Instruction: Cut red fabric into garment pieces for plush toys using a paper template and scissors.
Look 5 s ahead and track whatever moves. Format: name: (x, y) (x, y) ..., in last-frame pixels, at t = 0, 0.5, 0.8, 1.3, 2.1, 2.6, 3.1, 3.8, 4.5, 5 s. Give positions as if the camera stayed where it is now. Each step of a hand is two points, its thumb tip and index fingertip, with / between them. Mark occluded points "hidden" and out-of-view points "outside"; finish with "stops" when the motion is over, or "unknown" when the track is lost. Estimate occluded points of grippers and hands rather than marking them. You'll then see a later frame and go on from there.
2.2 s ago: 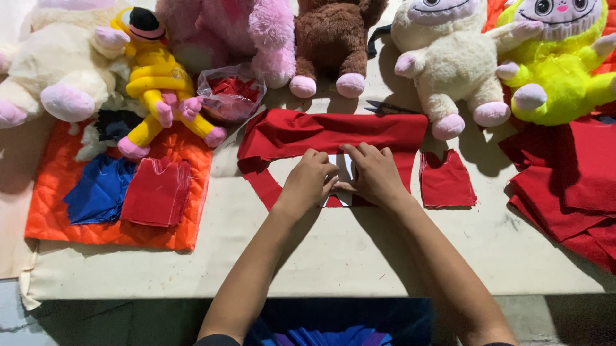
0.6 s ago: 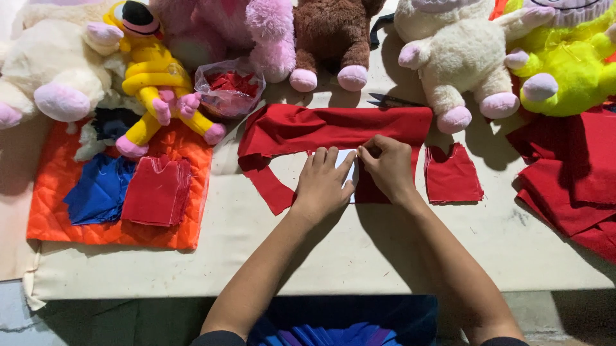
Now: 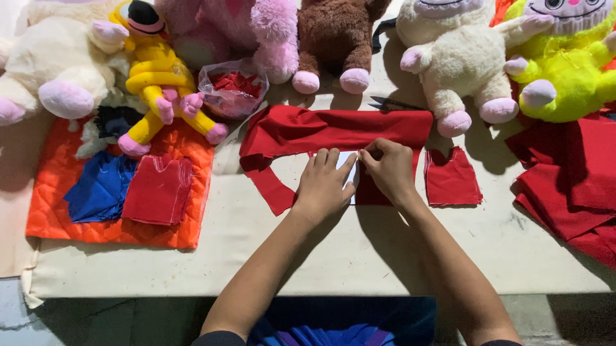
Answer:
small yellow tailor's chalk: hidden (362, 168) (361, 166) (362, 180) (358, 191) (358, 196) (357, 207) (370, 153) (358, 149) (353, 150)
left hand: (349, 184)/(352, 158) (349, 183)/(351, 159) (348, 183)/(351, 159) (348, 183)/(351, 158) (348, 184)/(351, 159) (348, 183)/(350, 159) (348, 183)/(350, 158) (351, 196)/(351, 162) (345, 199)/(349, 168) (348, 198)/(349, 172)
right hand: (364, 150)/(364, 150) (366, 164)/(366, 165) (366, 158)/(364, 159) (363, 176)/(363, 178) (357, 187)/(362, 189) (356, 190)/(359, 191) (352, 206)/(356, 205) (373, 153)/(374, 147) (364, 149)/(363, 142) (361, 147)/(356, 144)

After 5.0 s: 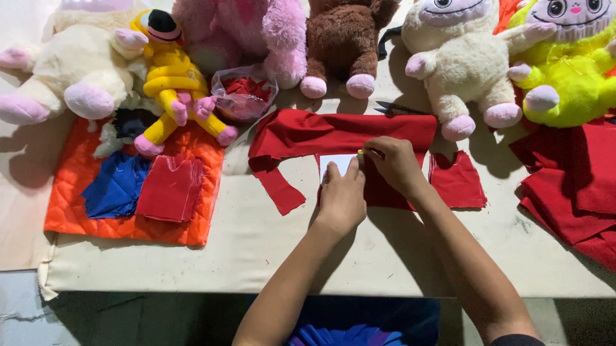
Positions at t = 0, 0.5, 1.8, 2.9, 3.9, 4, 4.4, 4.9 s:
small yellow tailor's chalk: (361, 153) (348, 153) (349, 153) (318, 156) (377, 145) (375, 147) (376, 148) (357, 202)
left hand: (355, 200)/(356, 174) (357, 201)/(353, 192) (356, 202)/(352, 193) (354, 207)/(346, 205) (351, 202)/(361, 171) (353, 199)/(358, 171) (343, 173)/(343, 173) (342, 195)/(353, 171)
right hand: (368, 150)/(364, 146) (354, 151)/(350, 148) (354, 152)/(349, 151) (323, 154)/(319, 153) (381, 145)/(382, 140) (379, 146)/(381, 141) (380, 147)/(382, 142) (360, 199)/(356, 193)

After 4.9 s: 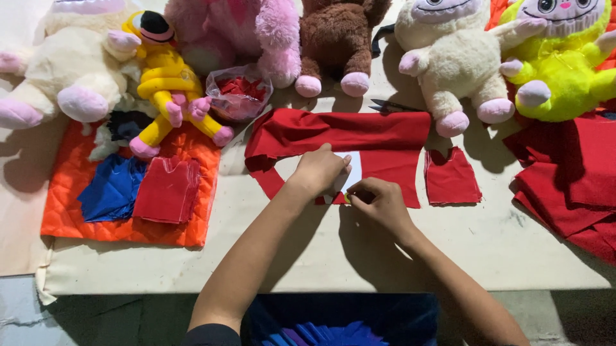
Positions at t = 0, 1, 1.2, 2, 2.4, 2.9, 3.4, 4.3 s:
left hand: (334, 193)/(345, 168) (329, 197)/(344, 172) (330, 197)/(347, 172) (325, 200)/(346, 175) (324, 199)/(344, 175) stops
right hand: (351, 196)/(347, 190) (352, 189)/(353, 183) (351, 200)/(351, 194) (342, 191)/(342, 191) (345, 195)/(341, 191) (341, 191)/(335, 188) (336, 201)/(326, 204) (342, 207)/(346, 198)

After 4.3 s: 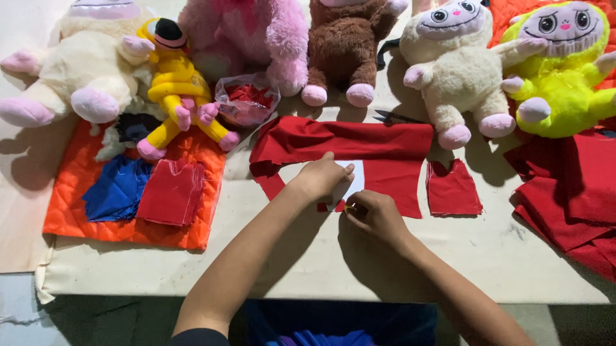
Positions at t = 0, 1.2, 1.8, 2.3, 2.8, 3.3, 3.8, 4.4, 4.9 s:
small yellow tailor's chalk: (347, 208) (374, 175) hidden hidden hidden hidden hidden hidden hidden
left hand: (322, 205)/(347, 184) (360, 201)/(350, 184) (356, 202)/(349, 179) (351, 198)/(347, 174) (350, 201)/(345, 199) (348, 202)/(341, 194) (352, 198)/(341, 190) (350, 207)/(343, 204) (351, 204)/(351, 203)
right hand: (344, 215)/(347, 206) (378, 174)/(377, 167) (334, 157)/(331, 157) (318, 156)/(317, 161) (319, 158)/(324, 169) (312, 164)/(322, 168) (308, 152)/(311, 157) (317, 159)/(323, 166) (316, 179)/(319, 185)

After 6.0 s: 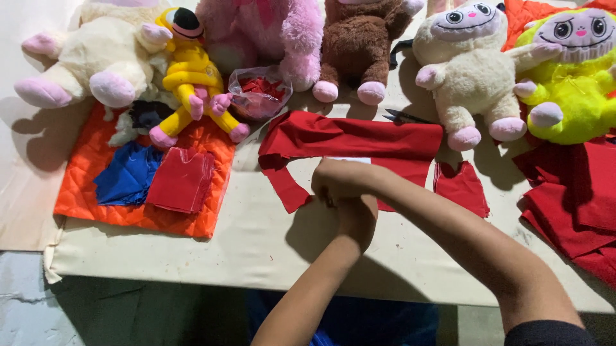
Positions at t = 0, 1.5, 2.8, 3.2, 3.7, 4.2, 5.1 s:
large red fabric piece with cutouts: (349, 142) (349, 142) (366, 169) (357, 161) (364, 158) (364, 161) (389, 153)
white paper template: (349, 161) (363, 168) (357, 136) (340, 118) (345, 116) stops
small yellow tailor's chalk: hidden (384, 137) (371, 124) (363, 115) (353, 104) stops
black thread snip scissors: (405, 117) (405, 117) (405, 117) (405, 117) (398, 108) (421, 110) (445, 130)
left hand: (364, 200)/(361, 186) (345, 170)/(343, 163) (360, 212)/(354, 184) (349, 210)/(351, 180) (374, 205)/(359, 168) (342, 149)/(346, 141) (360, 177)/(367, 146)
right hand: (334, 206)/(326, 205) (382, 139)/(386, 132) (369, 128)/(378, 122) (357, 118)/(378, 114) (392, 114)/(400, 108) (413, 122)/(412, 119) (413, 143)/(415, 137)

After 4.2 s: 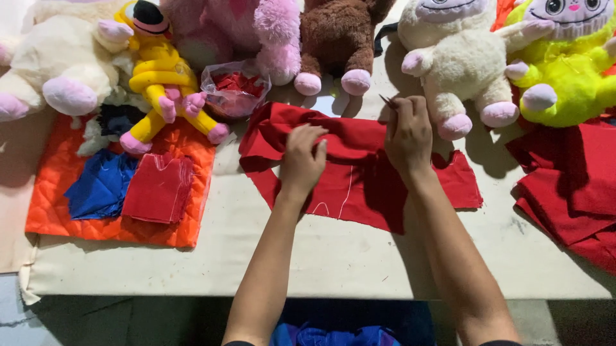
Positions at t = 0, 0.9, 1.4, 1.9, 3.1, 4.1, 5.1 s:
large red fabric piece with cutouts: (339, 159) (352, 156) (340, 112) (336, 126) (339, 124) (339, 119) (343, 123)
black thread snip scissors: (390, 104) (416, 124) (415, 141) (405, 142) (445, 141) (386, 148) (416, 145)
left hand: (324, 142)/(328, 133) (343, 170)/(349, 138) (328, 98)/(312, 63) (321, 133)/(322, 115) (354, 137)/(350, 115) (365, 146)/(357, 119) (341, 137)/(344, 133)
right hand: (395, 109)/(394, 106) (397, 131)/(398, 125) (376, 139)/(367, 139) (372, 146)/(381, 140) (435, 136)/(420, 141) (381, 151)/(373, 173) (408, 150)/(405, 143)

